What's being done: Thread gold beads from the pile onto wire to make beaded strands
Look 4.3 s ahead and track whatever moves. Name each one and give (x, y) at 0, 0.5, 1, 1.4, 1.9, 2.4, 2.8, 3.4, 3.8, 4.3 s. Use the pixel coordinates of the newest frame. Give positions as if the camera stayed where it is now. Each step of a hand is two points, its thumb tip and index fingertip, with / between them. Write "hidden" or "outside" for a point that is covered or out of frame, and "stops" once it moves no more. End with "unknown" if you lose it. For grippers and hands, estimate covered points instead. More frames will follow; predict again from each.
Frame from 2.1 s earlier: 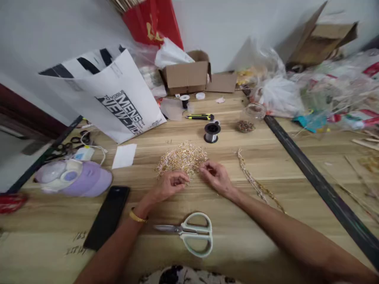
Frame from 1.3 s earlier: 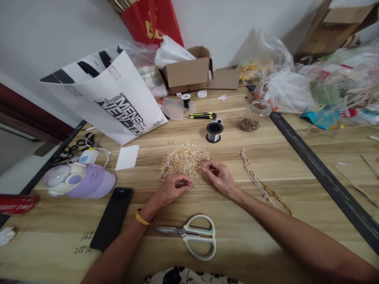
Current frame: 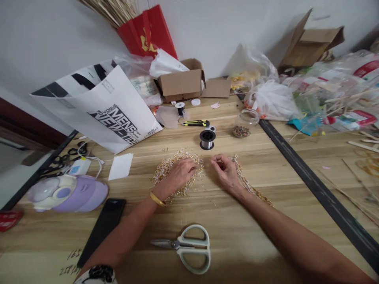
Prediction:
thin beading wire: (211, 161) (207, 163) (199, 174) stops
left hand: (195, 170)/(196, 173) (194, 168)/(195, 171) (183, 164)/(184, 166) (168, 168)/(170, 170) (168, 175)/(171, 177) (167, 175)/(171, 176) (169, 179)/(170, 180) (167, 179)/(170, 181) (167, 178)/(170, 179) (166, 176)/(170, 175)
right hand: (212, 162)/(212, 164) (209, 165)/(209, 168) (200, 179)/(200, 181) stops

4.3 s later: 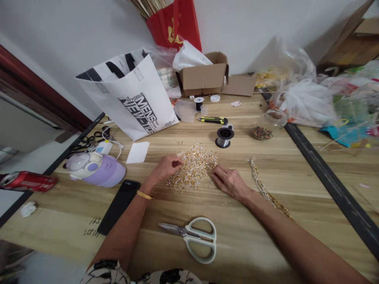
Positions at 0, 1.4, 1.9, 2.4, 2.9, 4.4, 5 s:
thin beading wire: (211, 172) (211, 172) (212, 171) (212, 171) (204, 175) (203, 179) (202, 179)
small gold bead: (182, 164) (186, 165) (190, 167) (195, 168) (197, 173) stops
left hand: (180, 166)/(183, 166) (186, 166)/(185, 166) (190, 169)/(190, 170) (196, 171)/(196, 170) (197, 175)/(199, 175) stops
right hand: (213, 175)/(212, 177) (213, 175)/(212, 177) (214, 174)/(213, 176) (213, 176)/(212, 176) (206, 176)/(205, 177) (205, 182)/(203, 182) (204, 182)/(203, 182)

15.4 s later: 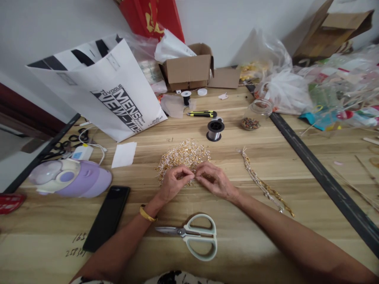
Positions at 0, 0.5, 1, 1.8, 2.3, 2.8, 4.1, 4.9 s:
thin beading wire: (195, 176) (196, 176) (196, 175) (199, 168) (198, 168) (200, 167) stops
left hand: (195, 176)/(193, 178) (193, 175)/(193, 178) (194, 175)/(193, 176) (185, 178)/(187, 180) (188, 177)/(189, 181) (187, 175)/(186, 178) stops
right hand: (198, 179)/(197, 179) (197, 178)/(195, 180) (198, 177)/(196, 179) (200, 170)/(200, 174) (200, 171)/(200, 174) (201, 169)/(202, 173) (201, 168)/(201, 172) (202, 165)/(202, 168)

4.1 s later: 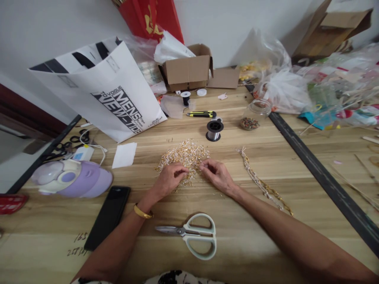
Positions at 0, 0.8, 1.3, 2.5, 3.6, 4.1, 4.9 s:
left hand: (186, 173)/(190, 174) (188, 174)/(189, 175) (187, 174)/(189, 176) (197, 174)/(198, 177) (188, 178)/(187, 181) (185, 175)/(185, 178) (184, 176)/(185, 177)
right hand: (201, 168)/(201, 172) (201, 165)/(201, 168) (201, 164)/(202, 168) (206, 162)/(206, 166) (202, 166)/(202, 169) stops

